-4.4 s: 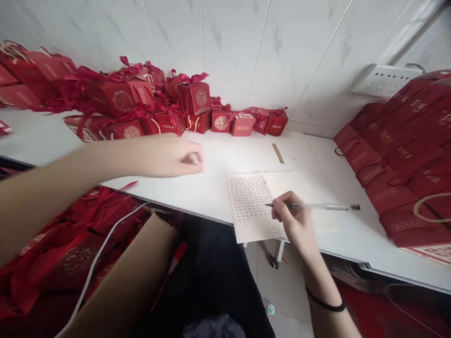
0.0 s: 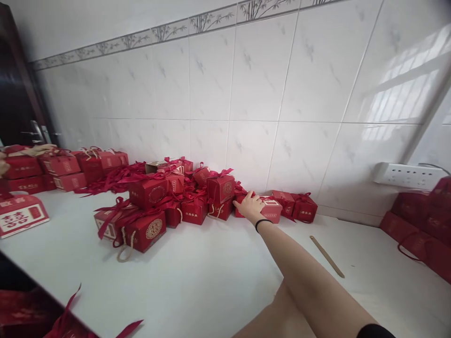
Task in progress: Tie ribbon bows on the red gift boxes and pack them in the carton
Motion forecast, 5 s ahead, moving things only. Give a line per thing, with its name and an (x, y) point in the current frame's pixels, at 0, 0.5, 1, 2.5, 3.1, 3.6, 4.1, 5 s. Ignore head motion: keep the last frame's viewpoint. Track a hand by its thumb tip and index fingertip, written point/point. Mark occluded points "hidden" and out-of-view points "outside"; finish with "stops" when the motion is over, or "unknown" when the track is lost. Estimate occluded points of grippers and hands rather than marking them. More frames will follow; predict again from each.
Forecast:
red gift box with ribbon bow: (240, 204) (256, 218) (315, 263) (308, 273) (311, 273) (316, 270) (315, 270) (314, 274)
right hand: (235, 202)/(250, 194) (255, 213)/(268, 201) (342, 304)/(375, 266) (339, 311)/(334, 245) (358, 301)/(351, 249) (309, 304)/(295, 290) (310, 298)/(293, 281) (325, 329)/(323, 331)

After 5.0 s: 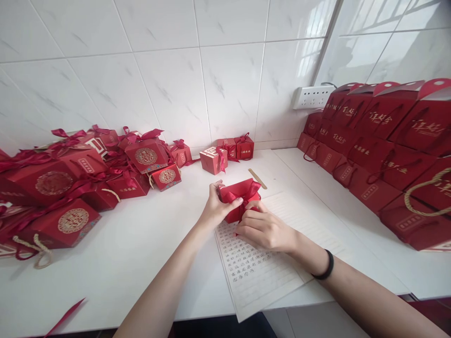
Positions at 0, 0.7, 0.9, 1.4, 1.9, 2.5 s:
left hand: (242, 199)/(223, 184) (244, 201)/(231, 182) (243, 203)/(231, 178) (230, 190)/(220, 204) (225, 192)/(221, 202) (222, 192)/(221, 200)
right hand: (237, 233)/(239, 234) (252, 209)/(268, 226) (256, 185)/(260, 189) (250, 189)/(255, 196) (255, 184)/(260, 193) (255, 184)/(262, 194)

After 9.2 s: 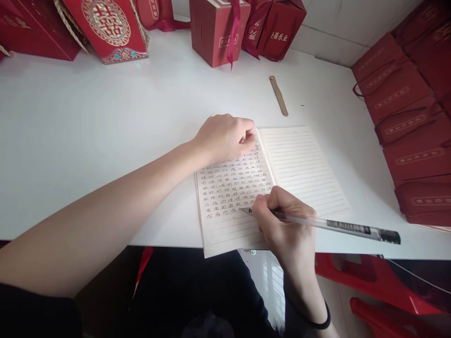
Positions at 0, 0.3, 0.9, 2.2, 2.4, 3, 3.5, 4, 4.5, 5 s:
red gift box with ribbon bow: outside outside outside outside outside outside (277, 70) (210, 92) (217, 96) (214, 95)
clear pen with black grip: (319, 223) (322, 223) (349, 239) hidden hidden hidden (261, 148) stops
right hand: (260, 200)/(279, 226) (262, 199)/(281, 224) (290, 194)/(300, 221) outside unknown

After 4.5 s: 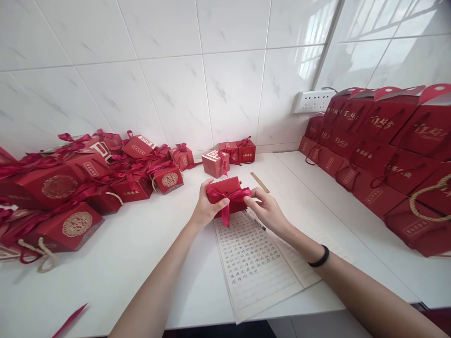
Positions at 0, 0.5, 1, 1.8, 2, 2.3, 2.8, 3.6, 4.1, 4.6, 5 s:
left hand: (228, 197)/(214, 181) (229, 195)/(215, 183) (232, 197)/(216, 185) (233, 199)/(217, 186) (232, 198)/(217, 186) (232, 197)/(217, 186) (230, 195)/(217, 186) (236, 197)/(222, 186) (219, 190)/(214, 191) (211, 189)/(211, 195) (211, 189)/(211, 195)
right hand: (244, 196)/(246, 202) (244, 199)/(248, 201) (225, 220)/(229, 235) (222, 231)/(225, 245) (219, 241)/(222, 255) (246, 192)/(251, 216) (241, 205)/(253, 214) (240, 193)/(248, 200) (233, 188)/(240, 196) (236, 185)/(243, 192) (240, 184)/(245, 193)

